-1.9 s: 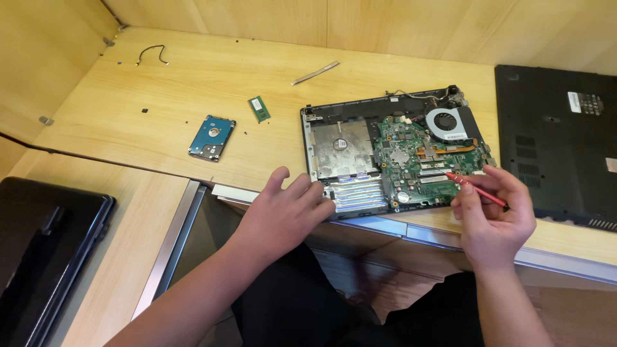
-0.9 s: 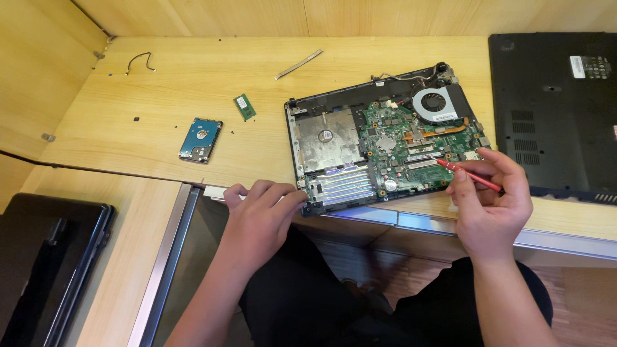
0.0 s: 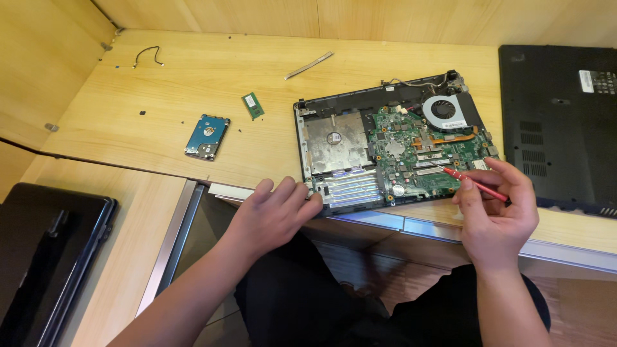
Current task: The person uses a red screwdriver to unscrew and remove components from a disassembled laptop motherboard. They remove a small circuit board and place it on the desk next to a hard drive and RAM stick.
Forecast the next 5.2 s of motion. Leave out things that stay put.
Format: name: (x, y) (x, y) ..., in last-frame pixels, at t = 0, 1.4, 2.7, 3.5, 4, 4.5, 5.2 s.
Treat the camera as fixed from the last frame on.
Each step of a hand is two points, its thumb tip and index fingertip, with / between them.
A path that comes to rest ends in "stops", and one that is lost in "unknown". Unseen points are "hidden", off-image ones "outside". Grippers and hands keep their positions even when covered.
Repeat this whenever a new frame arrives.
red screwdriver: (470, 182) (470, 183) (463, 182) (464, 181) (472, 180) (358, 173) (328, 168)
left hand: (296, 200)/(307, 199) (283, 197)/(310, 200) (295, 207)/(307, 208) (304, 82)/(308, 91) (292, 156)/(288, 139) (295, 157)/(291, 140) (280, 165)/(289, 147)
right hand: (467, 180)/(488, 162) (466, 182)/(486, 163) (456, 185)/(475, 161) (459, 186)/(477, 163) (468, 179)/(474, 170) (345, 180)/(352, 173) (317, 173)/(326, 170)

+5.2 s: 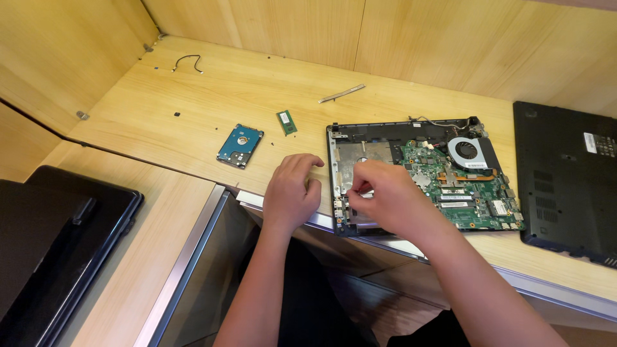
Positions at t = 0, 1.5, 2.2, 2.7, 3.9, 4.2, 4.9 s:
left hand: (310, 182)/(321, 166) (310, 179)/(318, 167) (316, 175)/(316, 167) (319, 173)/(317, 165) (341, 187)/(345, 199) (342, 188)/(346, 202) (346, 228)/(331, 176)
right hand: (349, 194)/(359, 192) (339, 187)/(351, 189) (340, 187)/(349, 192) (348, 191)/(359, 196) (334, 185)/(339, 184) (342, 191)/(338, 189) (346, 191)/(338, 185)

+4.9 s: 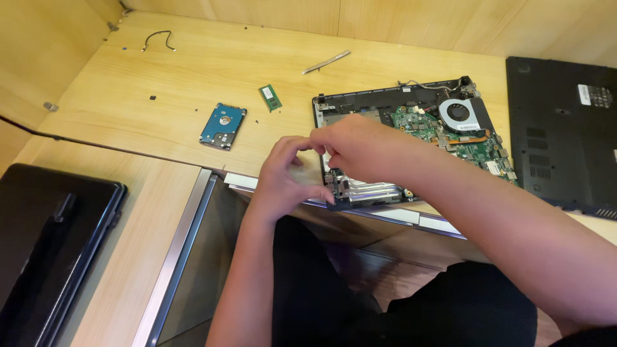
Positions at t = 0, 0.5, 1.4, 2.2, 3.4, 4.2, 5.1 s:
red screwdriver: hidden (333, 154) (342, 151) (524, 174) (516, 176) stops
left hand: (337, 200)/(318, 148) (340, 214)/(324, 150) (344, 206)/(329, 161) (318, 164)/(320, 176) (326, 164)/(321, 173) (324, 170)/(322, 175) (322, 75)/(316, 83)
right hand: (334, 162)/(326, 156) (322, 158)/(317, 150) (340, 144)/(336, 145) (530, 165)/(533, 164) (522, 168)/(528, 164) (520, 168)/(524, 164) (519, 169)/(521, 164)

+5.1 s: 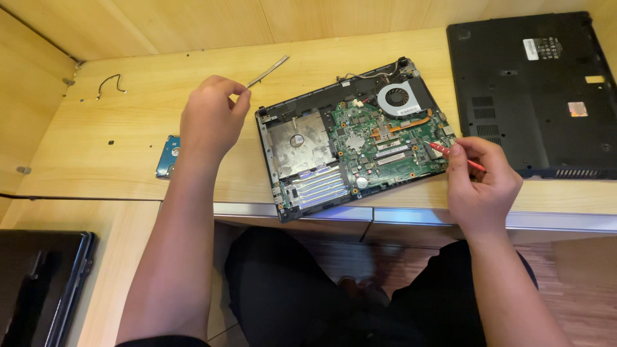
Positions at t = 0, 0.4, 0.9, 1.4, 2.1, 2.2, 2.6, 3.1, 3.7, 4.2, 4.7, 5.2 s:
red screwdriver: (453, 157) (453, 158) (451, 155) (459, 153) (459, 156) (459, 156) (460, 156) (462, 153) (463, 151) (467, 132) (348, 155) (352, 129)
small port circuit board: (279, 198) (279, 198) (279, 198) (279, 198) (279, 195) (278, 194) (214, 155) stops
left hand: (245, 92)/(245, 100) (232, 95)/(240, 91) (247, 92)/(246, 96) (295, 146)/(293, 149) (282, 213)/(278, 185) (280, 210)/(275, 180) (258, 177)/(244, 142) (336, 208)/(329, 176) (363, 194)/(348, 159) (315, 191)/(288, 152) (316, 195)/(310, 179) (327, 207)/(316, 190)
right hand: (457, 147)/(459, 142) (455, 148)/(458, 143) (454, 149)/(457, 142) (463, 150)/(466, 143) (463, 148)/(466, 144) (464, 148)/(467, 144) (464, 149)/(467, 145) (465, 148)/(466, 144) (467, 151)/(464, 145) (444, 158)/(458, 152) (337, 180)/(342, 168) (337, 169)/(343, 145)

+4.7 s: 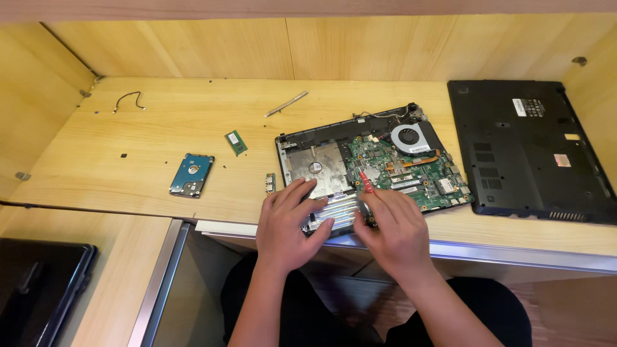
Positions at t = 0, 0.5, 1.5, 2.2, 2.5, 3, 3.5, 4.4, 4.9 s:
red screwdriver: (367, 184) (369, 161) (381, 152) (370, 164) (387, 159) (361, 153) (344, 149) (419, 245) (430, 235)
open laptop chassis with motherboard: (369, 173) (362, 177) (369, 180) (367, 186) (375, 186) (382, 189) (385, 188) (352, 190) (356, 187)
left hand: (333, 220)/(327, 204) (344, 232)/(332, 215) (318, 220)/(289, 173) (358, 259)/(305, 223) (359, 264)/(327, 239) (331, 224)/(316, 193) (349, 235)/(315, 174) (355, 250)/(299, 217) (330, 226)/(311, 188)
right hand: (354, 207)/(362, 196) (352, 197)/(360, 175) (375, 188)/(377, 166) (376, 185)/(372, 181) (388, 188)/(388, 174) (356, 192)/(358, 168) (343, 187)/(345, 158) (374, 298)/(409, 257) (400, 267)/(422, 247)

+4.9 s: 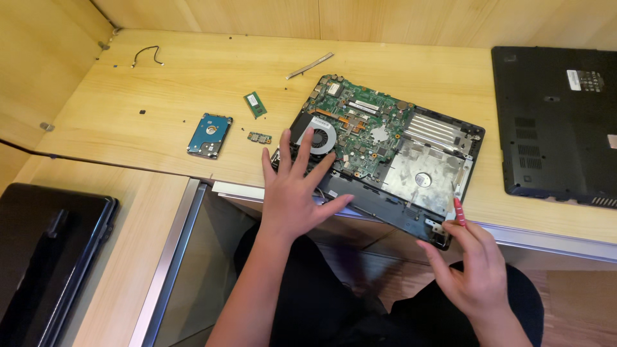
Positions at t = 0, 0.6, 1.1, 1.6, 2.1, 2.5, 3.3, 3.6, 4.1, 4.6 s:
red screwdriver: (460, 213) (419, 132) (368, 153) (351, 156) hidden hidden hidden hidden (363, 140) (357, 145)
left hand: (353, 196)/(336, 156) (363, 210)/(346, 173) (355, 212)/(342, 174) stops
right hand: (422, 243)/(450, 224) (437, 159)/(423, 129) (369, 149)/(362, 157) (350, 141)/(368, 153) (372, 153)/(377, 153) (343, 138)/(352, 143) (341, 141)/(339, 137) (354, 145)/(324, 128) (358, 150)/(330, 131) (353, 152)/(322, 131)

